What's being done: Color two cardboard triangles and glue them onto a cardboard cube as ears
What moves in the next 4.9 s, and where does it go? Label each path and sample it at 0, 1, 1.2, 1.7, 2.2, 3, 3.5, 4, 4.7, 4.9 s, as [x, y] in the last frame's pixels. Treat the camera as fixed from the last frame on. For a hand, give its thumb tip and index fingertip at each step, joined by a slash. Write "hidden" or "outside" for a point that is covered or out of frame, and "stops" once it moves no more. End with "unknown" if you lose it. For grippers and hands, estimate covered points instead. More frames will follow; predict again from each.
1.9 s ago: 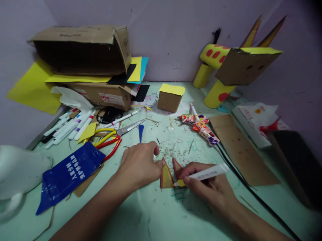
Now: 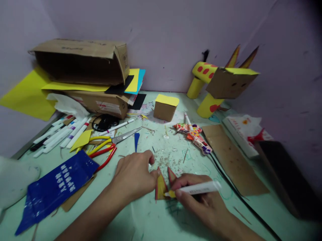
white marker with yellow tip: [193, 189] [193, 185] [195, 190] [195, 188] [192, 190] [192, 196] [192, 195] [196, 188] [194, 195] [193, 191]
right hand: [176, 189]/[172, 196] [175, 185]/[170, 188] [176, 187]/[172, 195] [178, 187]/[175, 197] [175, 190]/[171, 194] [174, 197]/[170, 200] [173, 196]/[168, 200] [178, 188]/[174, 196] [175, 196]/[170, 201] [175, 192]/[171, 196]

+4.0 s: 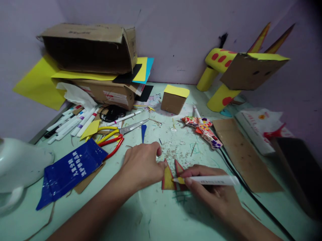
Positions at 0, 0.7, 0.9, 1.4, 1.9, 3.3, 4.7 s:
white marker with yellow tip: [205, 181] [203, 187] [202, 183] [201, 176] [198, 171] [199, 172] [197, 177]
left hand: [163, 161]/[159, 157] [164, 161]/[159, 156] [163, 161]/[158, 156] [159, 156]/[158, 158] [159, 170]/[155, 167] stops
right hand: [186, 179]/[181, 187] [183, 186]/[178, 190] [183, 183]/[178, 186] [182, 174]/[177, 176] [180, 168]/[174, 169] [181, 170]/[176, 170] [180, 176]/[174, 175]

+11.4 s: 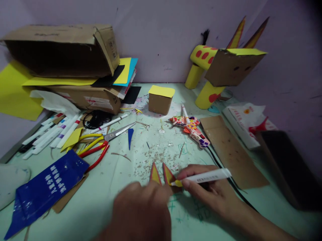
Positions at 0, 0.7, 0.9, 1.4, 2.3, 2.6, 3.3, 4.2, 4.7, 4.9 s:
white marker with yellow tip: [201, 178] [208, 181] [222, 191] [217, 193] [211, 187] [214, 190] [217, 191] [220, 191] [211, 193] [208, 191]
right hand: [182, 179]/[177, 182] [187, 182]/[180, 184] [195, 185]/[188, 192] [194, 184]/[191, 188] [193, 183]/[186, 186] [195, 183]/[191, 190] [196, 184]/[193, 192] [200, 185]/[199, 196] [191, 187]/[187, 193] [190, 186]/[183, 188]

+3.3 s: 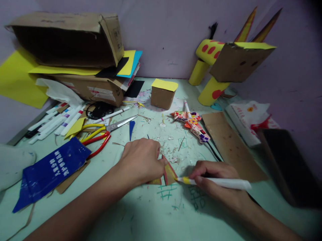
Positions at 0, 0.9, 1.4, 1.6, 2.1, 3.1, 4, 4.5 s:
white marker with yellow tip: [213, 182] [216, 182] [207, 183] [204, 181] [202, 180] [206, 184] [207, 183] [203, 178]
right hand: [193, 174]/[189, 183] [196, 176]/[196, 186] [188, 177]/[183, 183] [187, 176]/[180, 178] [186, 176]/[178, 177] [189, 177]/[184, 185] [188, 175]/[183, 181] [186, 174]/[179, 176]

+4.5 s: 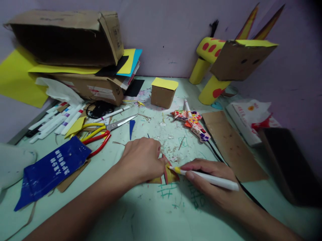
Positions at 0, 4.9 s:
white marker with yellow tip: [203, 177] [184, 159]
left hand: [163, 157]/[155, 161] [137, 157]/[131, 172]
right hand: [186, 173]/[179, 174] [215, 161]/[194, 144]

